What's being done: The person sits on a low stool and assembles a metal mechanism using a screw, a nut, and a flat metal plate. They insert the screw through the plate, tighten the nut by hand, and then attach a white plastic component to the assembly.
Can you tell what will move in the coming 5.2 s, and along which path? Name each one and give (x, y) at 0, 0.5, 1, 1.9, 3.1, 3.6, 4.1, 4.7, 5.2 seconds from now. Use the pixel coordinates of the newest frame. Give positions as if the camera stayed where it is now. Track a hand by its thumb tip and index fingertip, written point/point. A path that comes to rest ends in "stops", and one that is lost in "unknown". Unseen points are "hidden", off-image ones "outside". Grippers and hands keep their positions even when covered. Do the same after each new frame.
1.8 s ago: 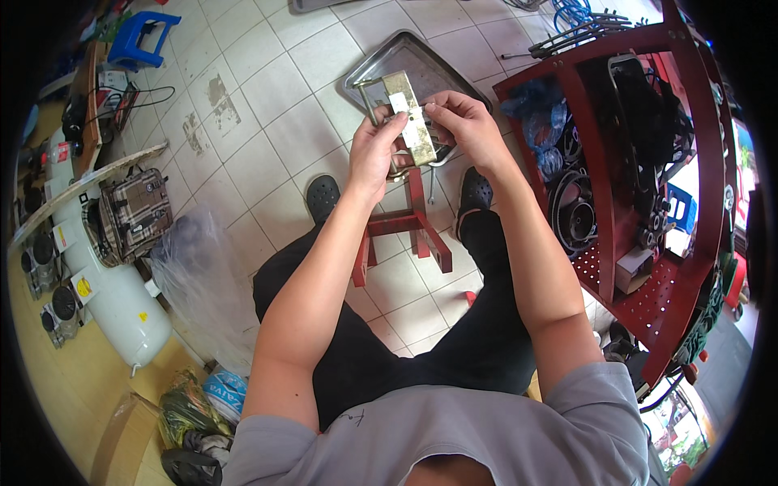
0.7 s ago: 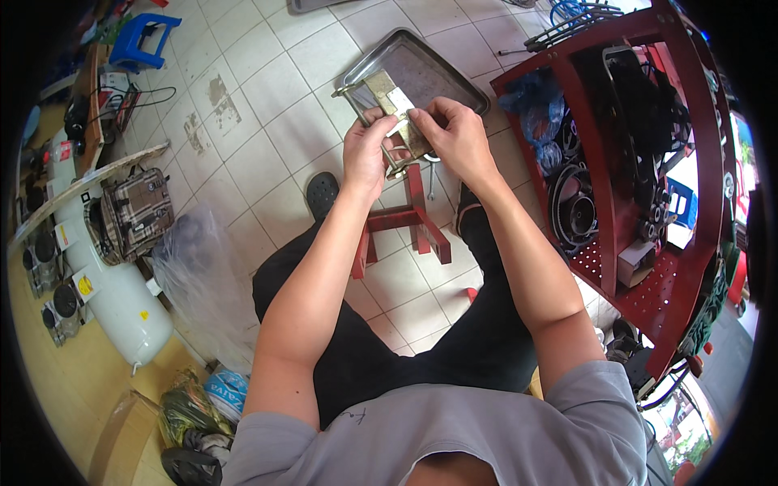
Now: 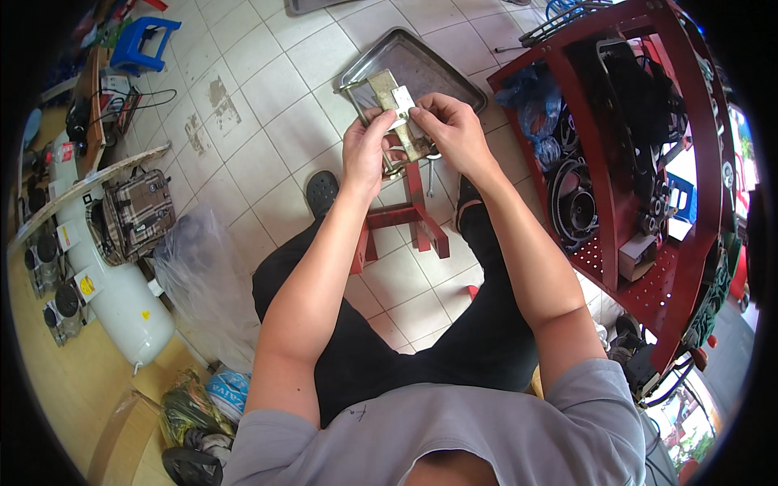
brass-colored metal bracket with threaded rod: (391, 120) (390, 121) (379, 104) (393, 121) (389, 117) (370, 116) (387, 116) (391, 124) (393, 124)
T-shaped slotted silver plate: (402, 106) (400, 110) (387, 121) (414, 117) (403, 108) (385, 107) (386, 121) (386, 125) (393, 121)
left hand: (388, 111)/(392, 111) (375, 109)/(393, 109) (368, 109)/(392, 105) (354, 101)/(401, 108) (379, 111)/(388, 108) (372, 106)/(373, 109) (383, 114)/(391, 111) (361, 114)/(397, 109) (377, 114)/(396, 112)
right hand: (414, 111)/(414, 116) (416, 110)/(417, 115) (395, 139)/(400, 122) (430, 104)/(427, 103) (436, 95)/(423, 101) (428, 96)/(422, 105) (413, 111)/(413, 121) (413, 113)/(419, 128) (420, 110)/(422, 127)

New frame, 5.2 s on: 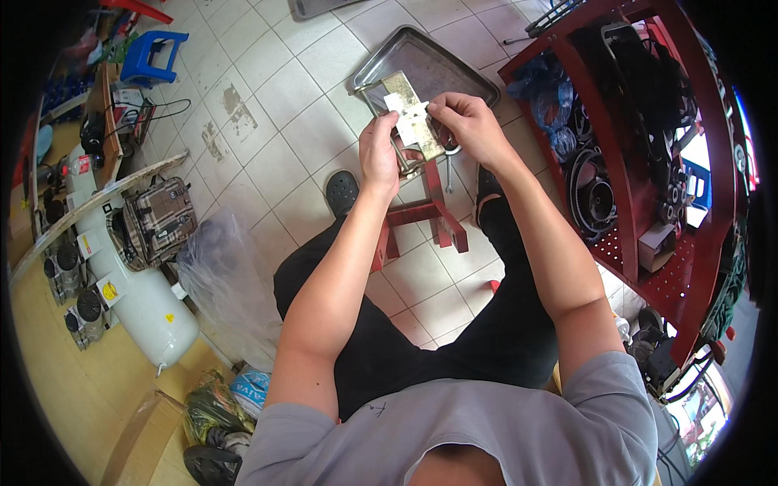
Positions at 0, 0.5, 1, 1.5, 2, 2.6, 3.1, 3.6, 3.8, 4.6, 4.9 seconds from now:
T-shaped slotted silver plate: (405, 119) (407, 119) (407, 122) (416, 108) (419, 108) (418, 111) (419, 109) (417, 113) stops
left hand: (388, 113)/(408, 110) (392, 114)/(407, 111) (388, 107)/(399, 116) (396, 113)/(410, 112) (406, 116)/(411, 112) (397, 113)/(409, 111) (397, 114)/(410, 111) (393, 115)/(411, 110) (392, 116)/(412, 110) (394, 118)/(408, 114) (395, 110)/(407, 111)
right hand: (431, 107)/(434, 124) (431, 106)/(428, 113) (425, 131)/(427, 118) (427, 119)/(441, 106) (431, 105)/(435, 109) (432, 105)/(435, 115) (432, 105)/(437, 115) (429, 107)/(440, 120) (428, 108)/(439, 120) (420, 114)/(429, 121) (422, 112)/(429, 122)

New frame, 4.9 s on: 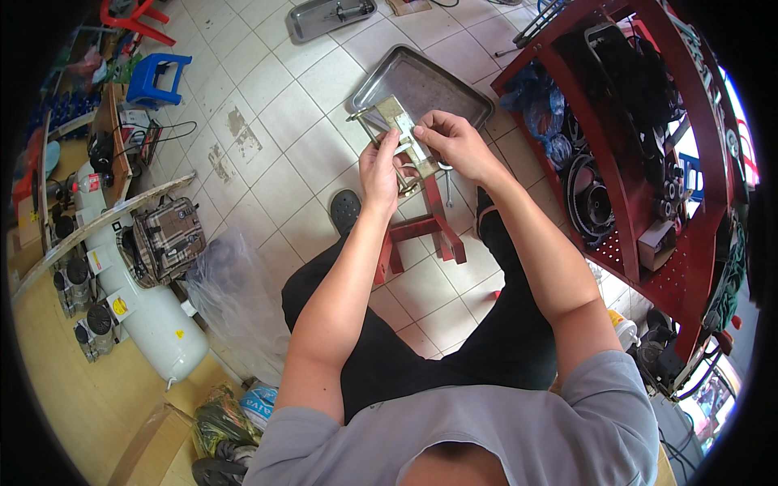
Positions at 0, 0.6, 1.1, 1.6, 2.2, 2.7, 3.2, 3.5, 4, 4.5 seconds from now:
brass-colored metal bracket with threaded rod: (400, 142) (400, 142) (400, 142) (400, 143) (393, 142) (368, 136) (349, 130) (354, 130) (358, 131) (362, 131)
T-shaped slotted silver plate: (407, 135) (409, 132) (410, 133) (412, 133) (405, 134) (377, 124) (350, 118) (358, 117) (363, 118) (367, 118)
left hand: (389, 131)/(401, 131) (388, 133)/(400, 132) (382, 133)/(403, 131) (371, 135)/(400, 130) (374, 131)/(398, 129) (335, 134)/(372, 124) (317, 136)/(346, 118) (322, 132)/(352, 118) (326, 131)/(357, 119) (326, 131)/(359, 120)
right hand: (414, 131)/(422, 141) (418, 128)/(427, 140) (419, 127)/(427, 140) (426, 113)/(426, 134) (438, 102)/(428, 124) (457, 88)/(442, 112) (464, 84)/(447, 106) (459, 94)/(448, 106) (449, 99)/(446, 104) (466, 123)/(471, 126)

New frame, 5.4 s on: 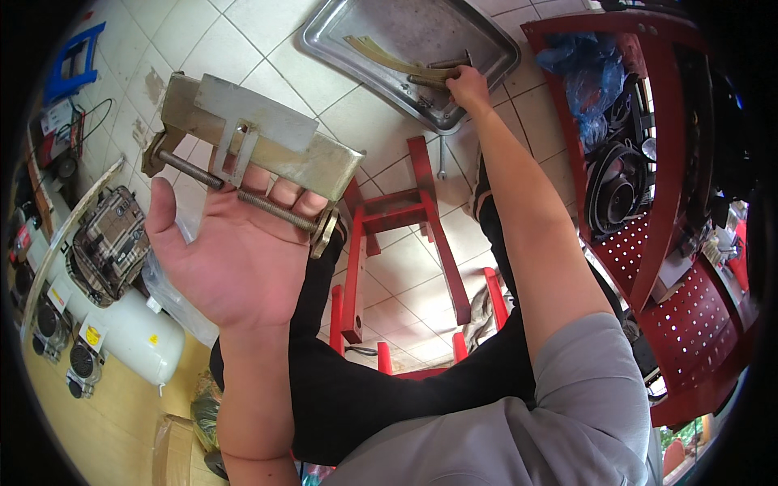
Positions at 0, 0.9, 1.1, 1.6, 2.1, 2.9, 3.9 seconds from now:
brass-colored metal bracket with threaded rod: (253, 154) (268, 157) (265, 157) (262, 163) (277, 197) (396, 202) (415, 175)
T-shaped slotted silver plate: (253, 123) (261, 126) (256, 127) (260, 135) (283, 164) (427, 189) (448, 156)
small screw: hidden hidden hidden hidden (461, 33) (433, 221) hidden
left hand: (152, 186)/(228, 158) (160, 188)/(239, 154) (159, 195)/(236, 154) (159, 199)/(238, 161) (189, 225)/(274, 175) (357, 200)/(417, 163) (402, 182)/(435, 160)
right hand: (449, 81)/(449, 78) (433, 105)/(429, 103) (438, 96)/(432, 94) (430, 102)/(431, 96) (459, 37)/(459, 28) (463, 235)/(459, 208) (470, 201)/(487, 178)

